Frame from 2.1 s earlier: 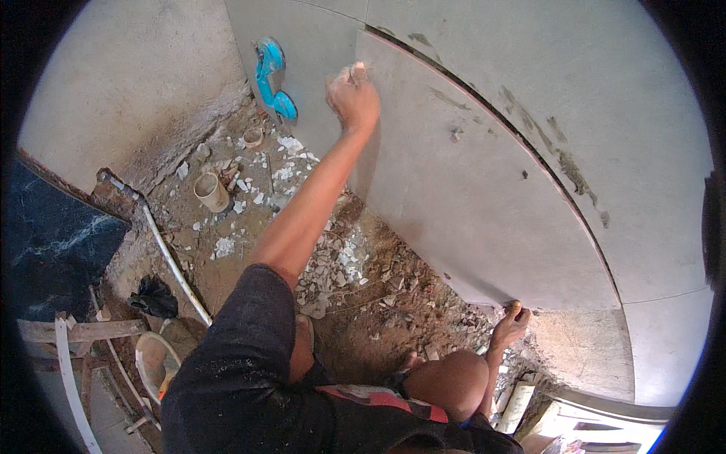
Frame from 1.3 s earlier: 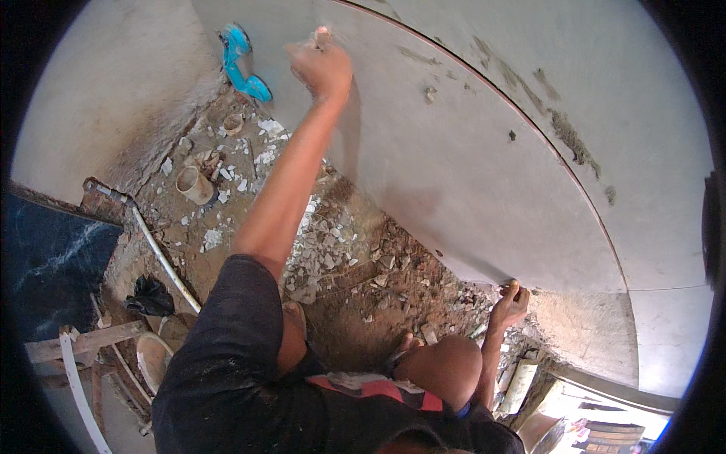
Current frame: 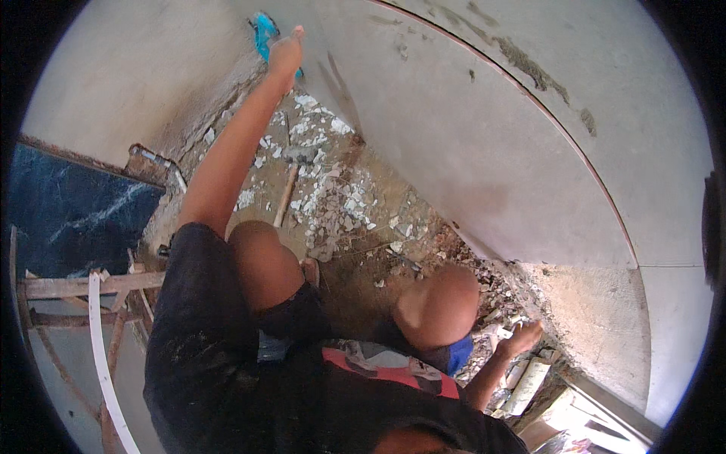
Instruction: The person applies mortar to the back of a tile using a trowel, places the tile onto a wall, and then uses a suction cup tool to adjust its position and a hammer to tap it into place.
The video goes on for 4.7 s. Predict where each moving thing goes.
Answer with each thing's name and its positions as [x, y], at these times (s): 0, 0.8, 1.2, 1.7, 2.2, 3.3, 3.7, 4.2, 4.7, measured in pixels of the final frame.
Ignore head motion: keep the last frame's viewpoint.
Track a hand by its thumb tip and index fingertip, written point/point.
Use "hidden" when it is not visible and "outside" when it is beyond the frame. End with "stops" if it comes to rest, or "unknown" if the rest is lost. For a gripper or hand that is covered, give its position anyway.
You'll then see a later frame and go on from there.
blue double suction cup tool: [269, 40] [276, 47] [261, 66] [321, 117] [392, 149] [405, 183] [429, 197] [430, 139] [437, 139]
left hand: [300, 30]/[299, 42] [281, 50]/[275, 54] [267, 63]/[264, 65] [319, 139]/[323, 131] [378, 169]/[383, 151] [392, 189]/[403, 173] [417, 210]/[419, 198] [437, 156]/[427, 145] [443, 158]/[438, 146]
right hand: [542, 321]/[541, 321] [588, 308]/[575, 299] [593, 313]/[579, 299] [554, 275]/[567, 277] [516, 215]/[530, 204] [449, 396]/[452, 397] [509, 349]/[514, 347] [533, 285]/[542, 279] [449, 184]/[461, 165]

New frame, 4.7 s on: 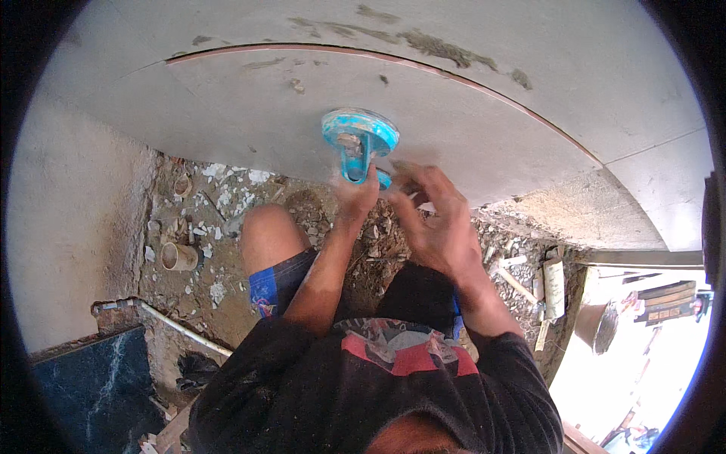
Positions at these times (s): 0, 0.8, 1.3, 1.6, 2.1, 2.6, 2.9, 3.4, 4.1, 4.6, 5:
large grey tile: [380, 119] [380, 119] [380, 119] [380, 119] [380, 119] [379, 117] [367, 122] [375, 130] [373, 126] [365, 122] [380, 111]
blue double suction cup tool: [358, 148] [376, 146] [352, 142] [361, 143] [362, 144] [350, 152] [338, 157] [346, 160] [346, 162] [365, 156] [379, 148]
left hand: [372, 159]/[360, 150] [371, 168]/[367, 163] [388, 164]/[371, 151] [377, 179]/[366, 168] [375, 160]/[361, 147] [368, 165]/[363, 165] [361, 168]/[354, 163] [369, 171]/[360, 163] [368, 176]/[356, 166] [373, 168]/[365, 168] [385, 163]/[371, 163]
right hand: [402, 193]/[403, 168] [361, 200]/[349, 190] [354, 149]/[354, 136] [353, 182]/[345, 173] [389, 168]/[398, 156] [358, 206]/[364, 196] [350, 209]/[356, 201] [353, 210]/[362, 207] [359, 207]/[368, 206] [372, 197]/[364, 196] [382, 178]/[368, 172]

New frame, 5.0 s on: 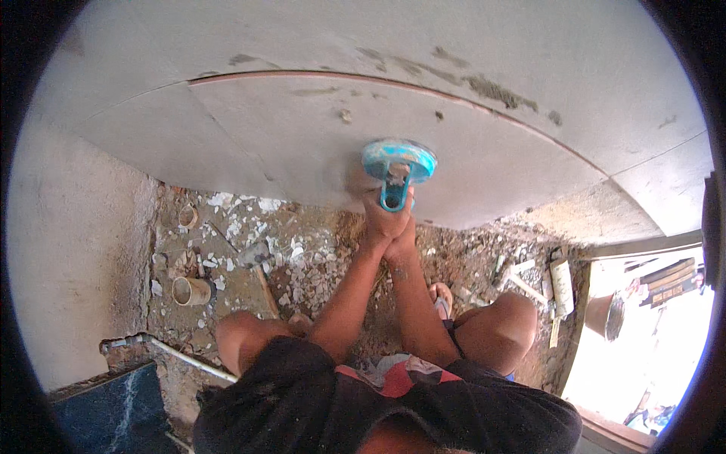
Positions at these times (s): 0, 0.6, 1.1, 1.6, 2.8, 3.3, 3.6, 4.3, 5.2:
large grey tile: [391, 136] [384, 133] [390, 135] [438, 150] [369, 156] stops
blue double suction cup tool: [397, 174] [396, 168] [397, 172] [426, 186] [418, 186] stops
wooden-handled hammer with grey head: [261, 275] [261, 275] [261, 275] hidden [255, 271] [260, 276] [283, 287] stops
small brown wedge: hidden hidden hidden hidden [288, 211] [288, 211] [291, 208] [296, 220] [304, 216]
left hand: [408, 189]/[393, 189] [414, 192]/[390, 186] [412, 189]/[396, 184] [433, 210]/[424, 204] [422, 207]/[415, 199] stops
right hand: [399, 202]/[385, 197] [391, 196]/[381, 191] [388, 203]/[376, 200] [406, 265]/[397, 264] [266, 312]/[261, 295] [272, 304]/[270, 298] [293, 226]/[289, 209] [296, 234]/[293, 221] [307, 219]/[311, 219]

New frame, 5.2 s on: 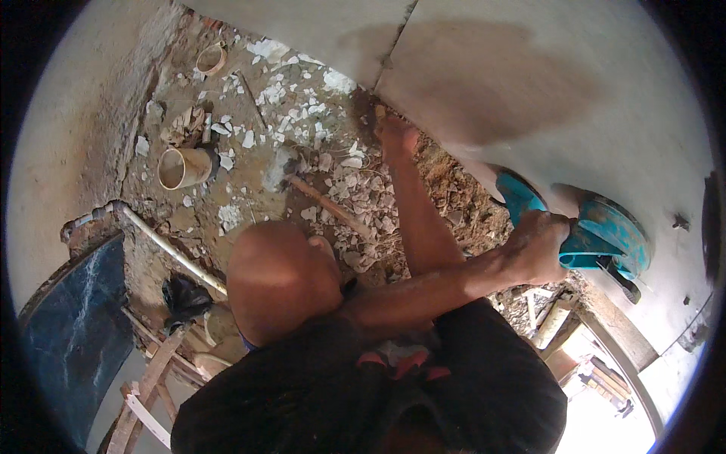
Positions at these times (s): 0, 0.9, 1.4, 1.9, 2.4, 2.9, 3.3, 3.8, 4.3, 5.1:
large grey tile: [561, 148] [564, 147] [566, 148] [563, 146] [570, 151] [571, 157] [577, 156] [573, 148] [569, 150] [562, 200]
blue double suction cup tool: [576, 229] [575, 232] [577, 233] [575, 234] [578, 235] [578, 244] [582, 240] [584, 218] [583, 221] [581, 208]
small brown wedge: [380, 111] [385, 104] [385, 106] [387, 106] [389, 104] [394, 105] [395, 103] [391, 108] stops
small white tile shard: [352, 162] [352, 162] [352, 162] [352, 162] [352, 162] [352, 162] [352, 162] [352, 162] [352, 155] [461, 222]
left hand: [561, 258]/[565, 236] [557, 262]/[559, 243] [561, 259]/[563, 242] [557, 260]/[560, 244] [561, 256]/[566, 243] [561, 270]/[565, 250] [560, 264]/[560, 250] [564, 241]/[565, 230] [562, 247]/[563, 233] [560, 234]/[563, 211]
right hand: [382, 116]/[385, 117] [388, 97]/[399, 108] [387, 101]/[399, 108] [386, 96]/[402, 100] [390, 109]/[387, 103] [398, 105]/[396, 98] [391, 104]/[392, 97] [370, 170]/[367, 155] [358, 167]/[358, 150] [402, 228]/[403, 213]

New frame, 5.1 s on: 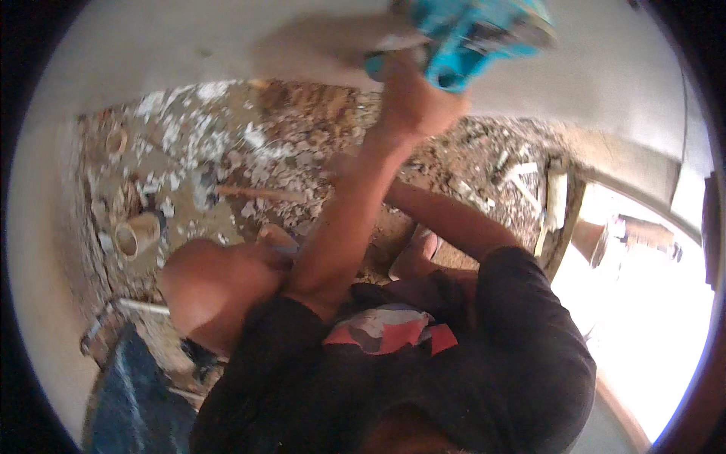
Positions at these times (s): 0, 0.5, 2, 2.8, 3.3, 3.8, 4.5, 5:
large grey tile: [431, 45] [436, 46] [449, 13] [464, 17] [451, 12] [472, 20] [476, 20] [465, 4]
blue double suction cup tool: [459, 40] [421, 34] [382, 30] [393, 30] [380, 31] [386, 40] [384, 34] [386, 31]
small white tile shard: [388, 141] [464, 148] [439, 115] [431, 112] [435, 116] [426, 115] [420, 110] [429, 111]
left hand: [456, 79]/[443, 55] [458, 62]/[434, 59] [425, 54]/[391, 35] [431, 55]/[407, 40] [421, 53]/[392, 36] [421, 58]/[405, 61] [419, 53]/[396, 44] [422, 51]/[394, 30]
right hand: [334, 177]/[329, 164] [470, 146]/[466, 147] [441, 116]/[443, 120] [436, 116]/[435, 116] [438, 119]/[437, 124] [422, 121]/[419, 123] [417, 114]/[418, 119] [425, 117]/[423, 116]

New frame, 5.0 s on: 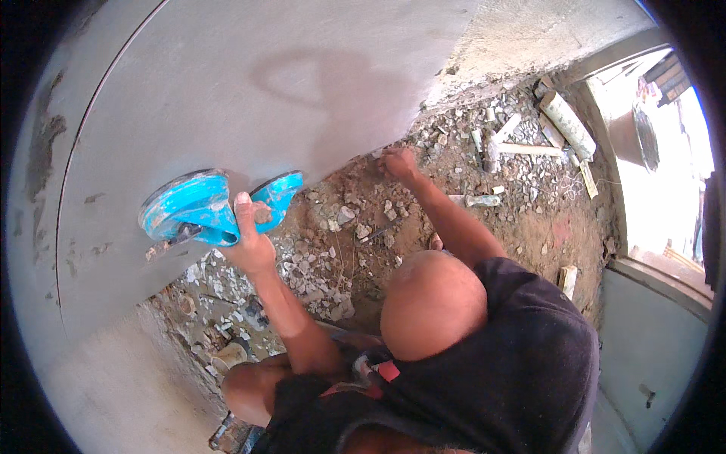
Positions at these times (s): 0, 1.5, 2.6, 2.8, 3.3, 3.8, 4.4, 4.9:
large grey tile: [238, 119] [248, 122] [238, 124] [238, 128] [232, 147] [238, 150] [241, 155] [237, 144]
left hand: [240, 197]/[225, 192] [234, 203]/[237, 205] [235, 195]/[225, 191] [235, 197]/[234, 199] [240, 193]/[222, 188] [244, 189]/[229, 187] [240, 193]/[233, 195] [240, 194]/[231, 193]
right hand: [382, 158]/[381, 158] [371, 165]/[373, 163] [454, 157]/[457, 157] [437, 143]/[441, 139] [366, 209]/[363, 197] [357, 211]/[352, 201] [354, 232]/[347, 223] [361, 224]/[356, 214]

